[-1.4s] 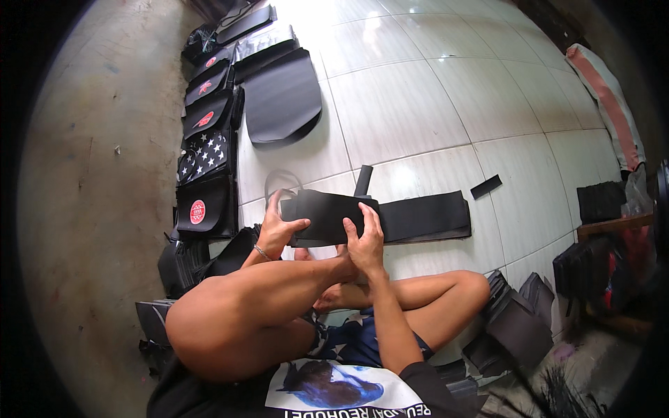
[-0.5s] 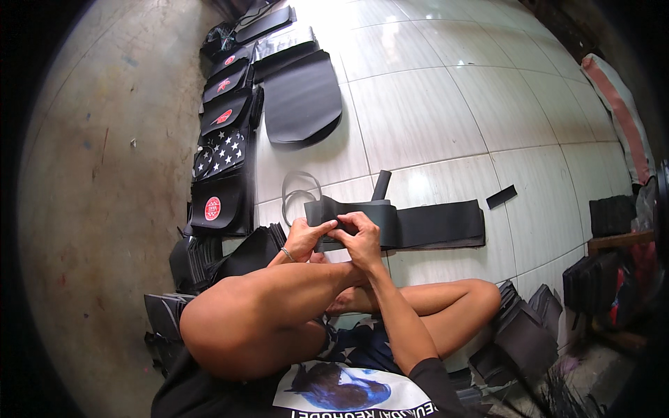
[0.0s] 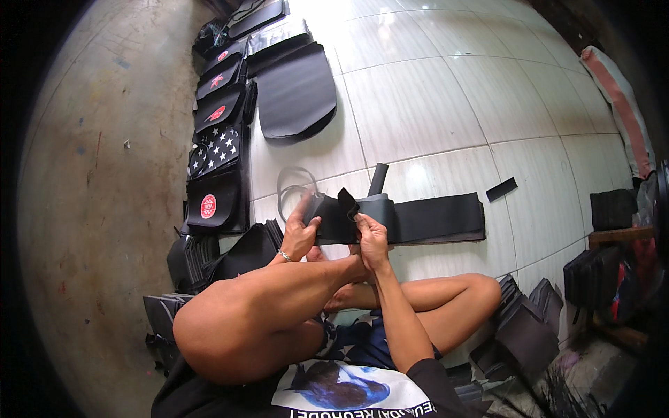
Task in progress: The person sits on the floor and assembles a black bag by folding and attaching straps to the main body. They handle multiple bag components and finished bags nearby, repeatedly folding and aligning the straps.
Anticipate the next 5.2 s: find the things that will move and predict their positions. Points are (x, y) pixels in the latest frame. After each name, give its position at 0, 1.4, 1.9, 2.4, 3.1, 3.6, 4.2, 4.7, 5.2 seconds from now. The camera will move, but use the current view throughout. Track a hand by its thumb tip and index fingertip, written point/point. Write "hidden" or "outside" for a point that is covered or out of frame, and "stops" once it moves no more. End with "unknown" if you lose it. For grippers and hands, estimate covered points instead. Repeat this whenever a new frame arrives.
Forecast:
stack of long black leather strips: (366, 218) (369, 219) (367, 218) (366, 219) (368, 220) (373, 220) (372, 224) (390, 217) (380, 215)
small rolled black strap piece: hidden hidden hidden hidden hidden hidden hidden (359, 211) (369, 225)
left hand: (320, 215)/(315, 199) (326, 216)/(327, 220) (328, 222)/(322, 226) (326, 220)/(323, 225) (323, 228)/(331, 212) (320, 222)/(311, 182) (333, 227)/(311, 190) (355, 234)/(321, 197) (339, 235)/(322, 212)
right hand: (357, 216)/(348, 214) (482, 221)/(482, 220) (337, 227)/(342, 221) (424, 210)/(428, 208) (427, 209)/(432, 205) (329, 225)/(343, 215) (327, 216)/(337, 209) (364, 211)/(358, 209) (371, 211)/(350, 216)

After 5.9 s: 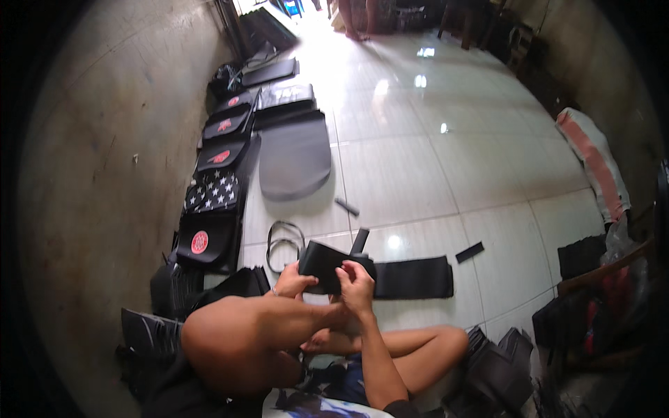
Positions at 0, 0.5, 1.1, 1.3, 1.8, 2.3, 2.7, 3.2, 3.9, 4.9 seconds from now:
left hand: (316, 282)/(317, 270) (310, 278)/(309, 252) (315, 275)/(311, 280) (315, 275)/(310, 284) (315, 271)/(311, 277) (314, 272)/(305, 280) (315, 271)/(310, 279) (315, 275)/(315, 272) (314, 272)/(313, 272) (320, 279)/(320, 278)
right hand: (339, 269)/(346, 261) (340, 275)/(337, 276) (319, 280)/(324, 286) (324, 280)/(326, 285) (451, 281)/(461, 285) (343, 276)/(343, 279) (358, 270)/(367, 264) (385, 276)/(384, 282) (360, 277)/(364, 284) (387, 269)/(394, 267)

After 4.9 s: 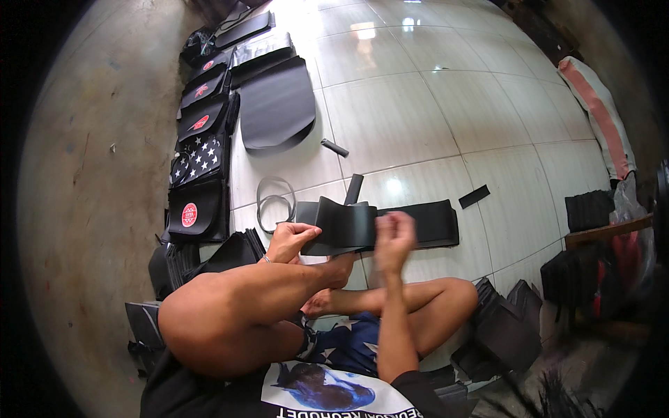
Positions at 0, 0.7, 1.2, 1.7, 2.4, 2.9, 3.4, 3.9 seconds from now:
left hand: (316, 234)/(317, 234) (312, 227)/(315, 234) (318, 224)/(317, 233) (311, 224)/(315, 221) (308, 225)/(307, 236) (323, 219)/(322, 229) (314, 227)/(317, 220) (313, 231)/(312, 234)
right hand: (389, 218)/(396, 215) (314, 236)/(317, 222) (314, 238)/(325, 222) (332, 228)/(335, 235) (415, 225)/(422, 223) (316, 238)/(328, 222) (331, 230)/(336, 236) (370, 232)/(371, 236)

